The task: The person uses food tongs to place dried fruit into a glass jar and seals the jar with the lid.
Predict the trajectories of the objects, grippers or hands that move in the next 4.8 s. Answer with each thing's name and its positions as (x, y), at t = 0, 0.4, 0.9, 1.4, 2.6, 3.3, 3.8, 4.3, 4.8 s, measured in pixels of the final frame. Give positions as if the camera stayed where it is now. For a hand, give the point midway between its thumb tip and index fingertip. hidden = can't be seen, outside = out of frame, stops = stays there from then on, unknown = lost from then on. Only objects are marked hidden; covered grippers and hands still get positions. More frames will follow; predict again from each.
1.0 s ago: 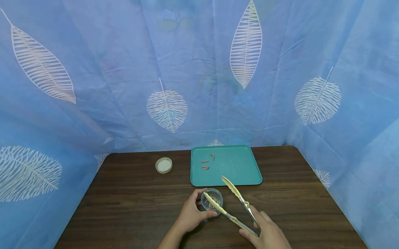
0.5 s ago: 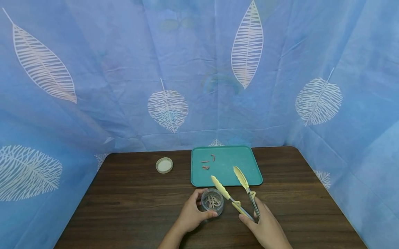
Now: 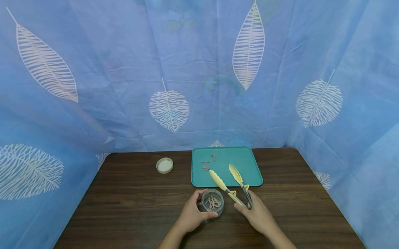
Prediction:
metal food tongs with yellow tips: (238, 191) (233, 185) (229, 183) (226, 180) (229, 180) (232, 187) (235, 197) (239, 207) (243, 215)
small clump of reddish dried fruit: (206, 168) (206, 168) (206, 168) (206, 168) (208, 166) (209, 170) (208, 177) (210, 186) (213, 192)
right hand: (245, 196) (243, 190) (238, 187) (235, 184) (239, 185) (243, 194) (245, 204) (249, 215) (253, 222)

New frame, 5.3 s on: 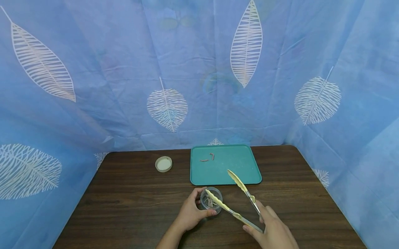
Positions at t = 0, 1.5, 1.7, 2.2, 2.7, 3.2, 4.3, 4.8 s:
metal food tongs with yellow tips: (243, 206) (231, 172) (234, 170) (231, 162) (226, 167) (227, 167) (232, 178) (235, 189)
curved reddish dried fruit strip: (213, 156) (213, 156) (213, 156) (212, 155) (212, 155) (212, 155) (213, 160) (211, 167)
right hand: (253, 213) (241, 178) (243, 175) (239, 167) (235, 171) (237, 172) (243, 184) (245, 196)

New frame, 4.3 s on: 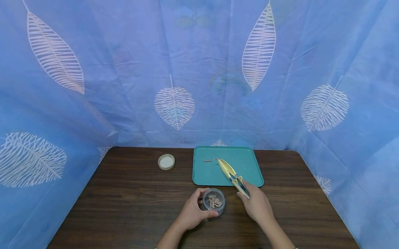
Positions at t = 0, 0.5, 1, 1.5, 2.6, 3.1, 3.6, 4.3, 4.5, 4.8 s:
metal food tongs with yellow tips: (235, 180) (238, 190) (244, 207) (246, 217) (244, 207) (242, 195) (233, 182) (224, 177) (222, 175) (221, 172)
curved reddish dried fruit strip: (217, 160) (216, 167) (216, 181) (215, 190) hidden hidden hidden hidden hidden hidden
right hand: (246, 187) (248, 199) (254, 215) (256, 225) (254, 214) (250, 198) (242, 187) (234, 182) (231, 180) (230, 177)

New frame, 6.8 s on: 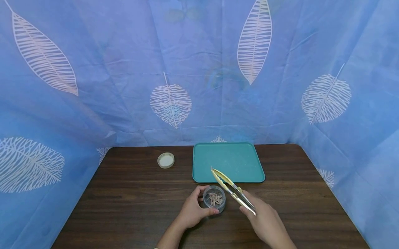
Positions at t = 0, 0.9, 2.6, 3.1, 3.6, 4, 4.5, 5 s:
metal food tongs with yellow tips: (236, 193) (243, 217) (305, 209) (303, 213) (300, 217) stops
straight reddish dried fruit strip: (212, 169) (213, 190) hidden hidden hidden hidden hidden hidden
right hand: (245, 199) (253, 224) (314, 221) unknown

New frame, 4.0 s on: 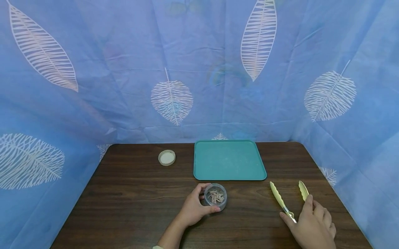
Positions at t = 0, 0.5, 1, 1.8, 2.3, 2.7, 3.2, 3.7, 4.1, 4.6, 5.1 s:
left hand: (220, 195) (220, 195) (220, 196) (219, 195) (218, 196) (217, 193) (192, 188) (168, 179) (162, 167) (168, 159) (170, 158)
right hand: (300, 204) (259, 195) (229, 194) (221, 194) (220, 194) stops

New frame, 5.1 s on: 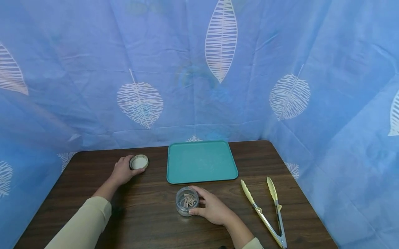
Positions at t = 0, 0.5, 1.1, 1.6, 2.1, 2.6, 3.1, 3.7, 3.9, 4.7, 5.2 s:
round cream jar lid: (139, 163) (138, 162) (136, 165) (130, 172) (134, 182) (140, 193) (155, 199) (163, 201) (163, 200) (164, 196) (171, 196)
left hand: (143, 162) (142, 163) (139, 165) (135, 171) (138, 182) (145, 193) (160, 199) (169, 199) (169, 199) (170, 192) (175, 189)

